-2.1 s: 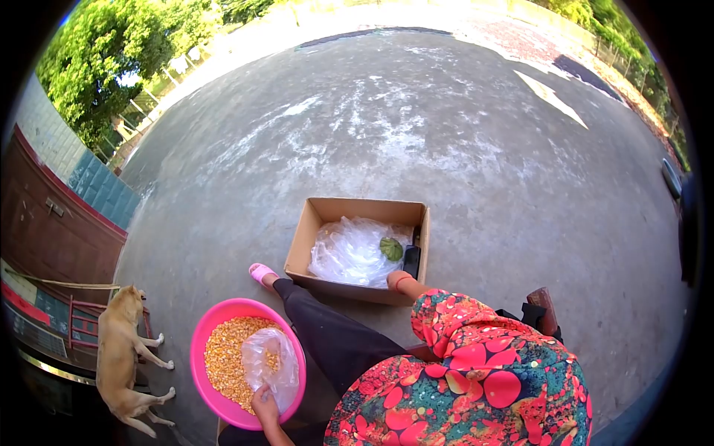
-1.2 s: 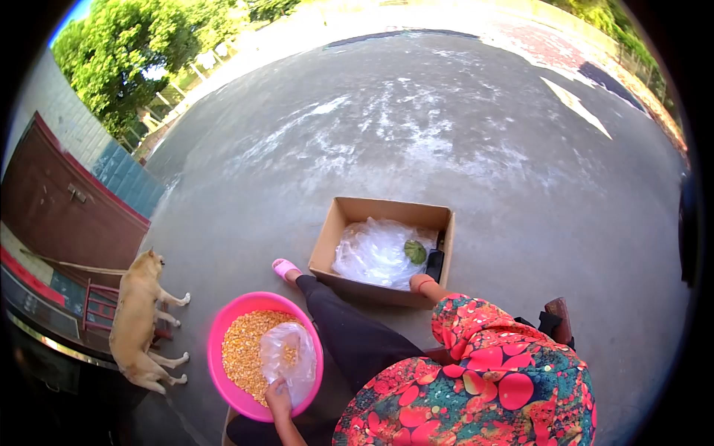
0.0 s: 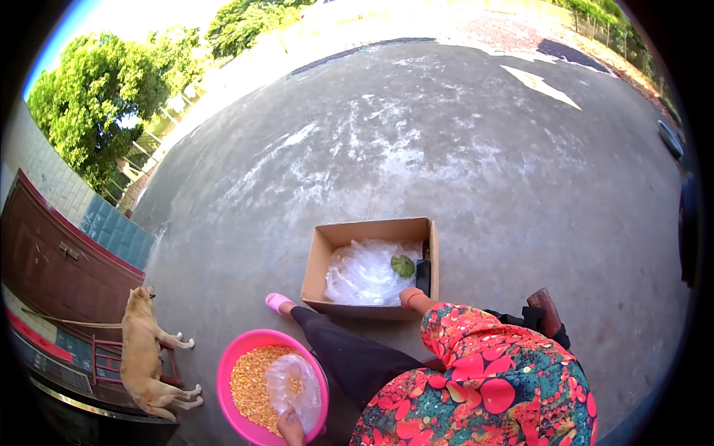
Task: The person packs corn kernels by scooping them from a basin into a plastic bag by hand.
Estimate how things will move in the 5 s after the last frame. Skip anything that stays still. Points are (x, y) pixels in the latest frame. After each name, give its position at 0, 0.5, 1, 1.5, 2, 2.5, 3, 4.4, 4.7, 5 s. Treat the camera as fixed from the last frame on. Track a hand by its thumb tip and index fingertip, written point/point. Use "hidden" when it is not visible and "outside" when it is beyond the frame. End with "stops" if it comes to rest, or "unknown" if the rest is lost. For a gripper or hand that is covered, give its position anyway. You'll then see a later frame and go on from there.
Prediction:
clear plastic bag with corn kernels: (293, 389) (295, 389) (295, 389) (291, 390) (288, 390) (286, 393) (286, 395) (271, 410) stops
left hand: (292, 416)/(290, 409) (295, 416)/(293, 410) (295, 414)/(293, 409) (288, 415)/(286, 409) (285, 415)/(277, 407) (281, 416)/(270, 408) (279, 418)/(263, 412) (252, 417)/(232, 411) stops
right hand: (406, 306)/(406, 302) (406, 305)/(406, 303) (404, 304)/(406, 302) (405, 305)/(404, 301) (405, 307)/(404, 304) (404, 305)/(403, 301) (405, 307)/(404, 303) (293, 375)/(289, 370) (301, 372)/(300, 367) (236, 374)/(238, 380)

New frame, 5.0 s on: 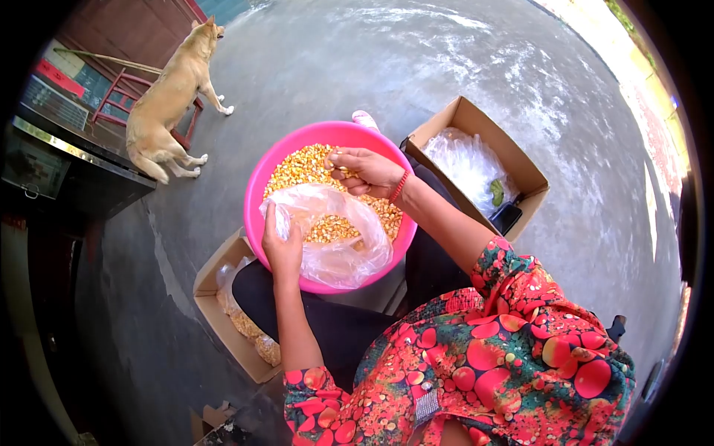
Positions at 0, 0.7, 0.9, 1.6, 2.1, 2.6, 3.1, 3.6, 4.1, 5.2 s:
right hand: (334, 159)/(330, 168) (326, 165)/(324, 179) (351, 167)/(349, 167) (349, 179)/(351, 181) (315, 183)/(309, 185) (356, 213)/(351, 204) (356, 180)/(359, 189) (296, 194)/(294, 206) (360, 192)/(355, 183) (338, 202)/(318, 182)

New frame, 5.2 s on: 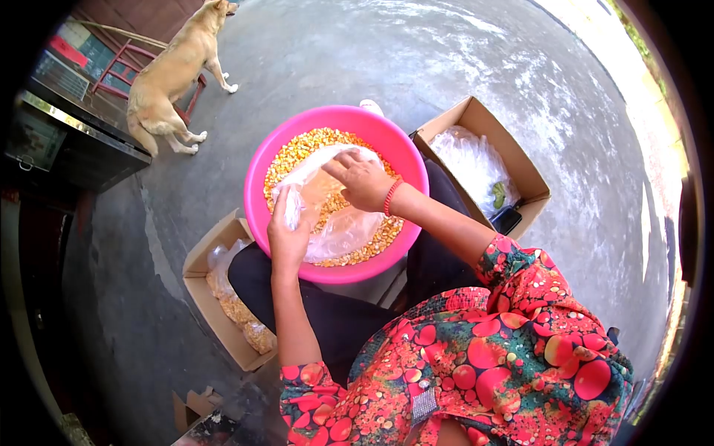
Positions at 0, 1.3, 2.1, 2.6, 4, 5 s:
clear plastic bag with corn kernels: (331, 209) (348, 215) (349, 218) (352, 222) (323, 179) (331, 186)
left hand: (303, 217)/(287, 185) (311, 213)/(310, 195) (310, 219)/(315, 197) (317, 221)/(317, 202) (279, 217)/(253, 181) (312, 217)/(282, 188)
right hand: (347, 189)/(327, 166) (314, 141)/(315, 154) (340, 158)/(337, 156) (338, 163)/(336, 170) (369, 112)/(355, 104) (379, 197)/(377, 201)

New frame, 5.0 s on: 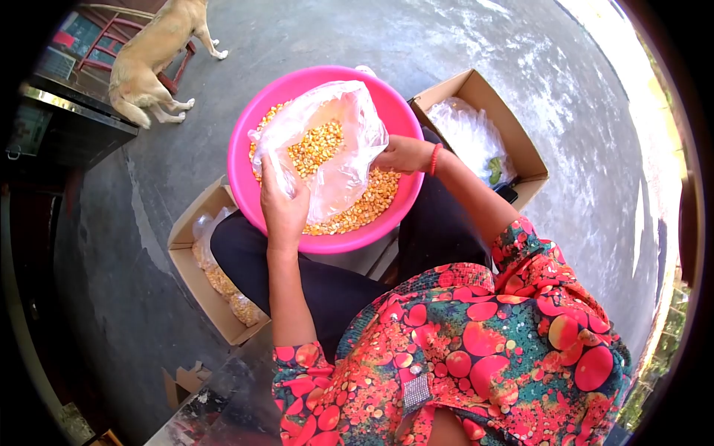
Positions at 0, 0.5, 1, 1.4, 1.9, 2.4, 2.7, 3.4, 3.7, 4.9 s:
clear plastic bag with corn kernels: (320, 149) (315, 151) (317, 149) (316, 147) (315, 151) (322, 150) (322, 149) (318, 158) (318, 158) (273, 193)
left hand: (298, 182)/(266, 151) (313, 193)/(275, 155) (306, 189)/(271, 154) (306, 187)/(268, 151) (304, 189)/(270, 150) (308, 192)/(275, 155) (307, 193)/(275, 155) (300, 188)/(277, 154) (290, 184)/(289, 161) (371, 190)/(327, 145)
right hand: (371, 163)/(369, 167) (314, 143)/(309, 138) (364, 201)/(363, 196) (357, 194)/(354, 195) (309, 143)/(307, 137) (348, 208)/(334, 198) (351, 201)/(343, 195) (334, 139)/(327, 131) (362, 143)/(355, 123) (241, 196)/(218, 191)

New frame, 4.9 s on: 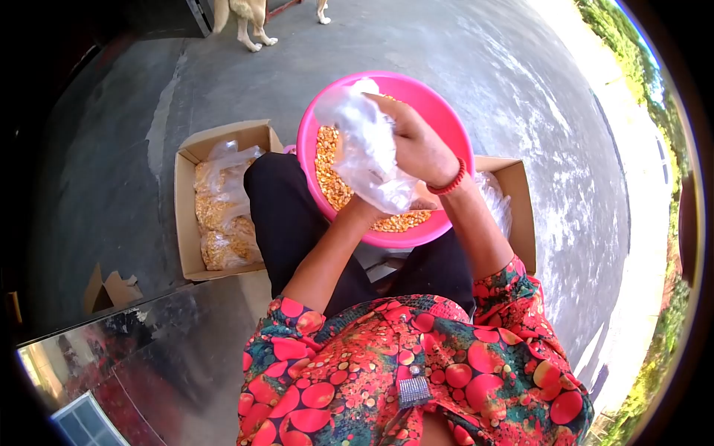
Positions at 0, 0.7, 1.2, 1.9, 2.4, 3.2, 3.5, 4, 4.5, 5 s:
clear plastic bag with corn kernels: (367, 154) (338, 159) (371, 175) (377, 183) (433, 211) (417, 164) (180, 129) (235, 182) (228, 191) hidden
left hand: (432, 203)/(417, 147) (364, 126)/(378, 117) (381, 170)/(374, 160) (376, 169)/(377, 162) (373, 167)/(378, 163) (347, 128)/(356, 124) (176, 117)/(174, 119) (254, 209)/(229, 196) (261, 208)/(252, 198) (261, 195)/(256, 186)
right hand: (364, 135)/(346, 116) (395, 169)/(390, 158) (397, 194)/(405, 151) (600, 168)/(607, 155) (550, 187)/(556, 190) (581, 156)/(575, 140) (510, 159)/(502, 155) (483, 177)/(476, 176) (473, 194)/(468, 194) (451, 214)/(446, 210)

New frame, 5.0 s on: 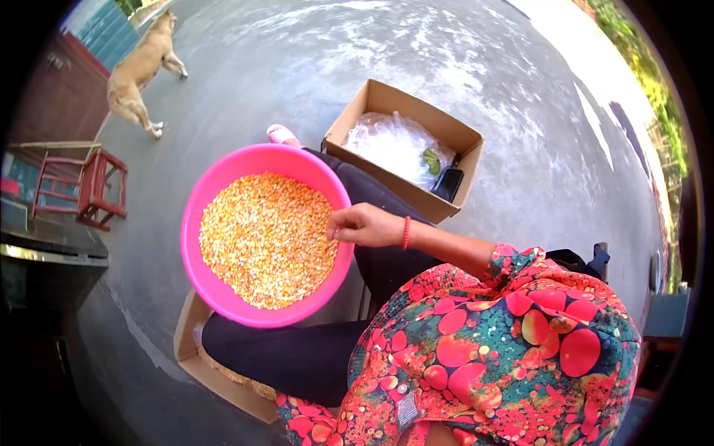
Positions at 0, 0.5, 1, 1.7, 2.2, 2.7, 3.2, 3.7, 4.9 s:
left hand: (245, 339)/(238, 334) (205, 336)/(202, 327) (312, 358)/(300, 344) (207, 342)/(204, 333) (221, 333)/(206, 324) (237, 341)/(213, 331) (231, 341)/(213, 330) (271, 317)/(264, 301) (422, 247)/(425, 227)
right hand: (337, 237)/(332, 237) (337, 224)/(331, 223) (422, 305)/(405, 304) (395, 277)/(383, 274) (385, 276)/(378, 273) (376, 277)/(370, 271) (379, 278)/(373, 272) (377, 277)/(374, 272) (406, 169)/(397, 161)

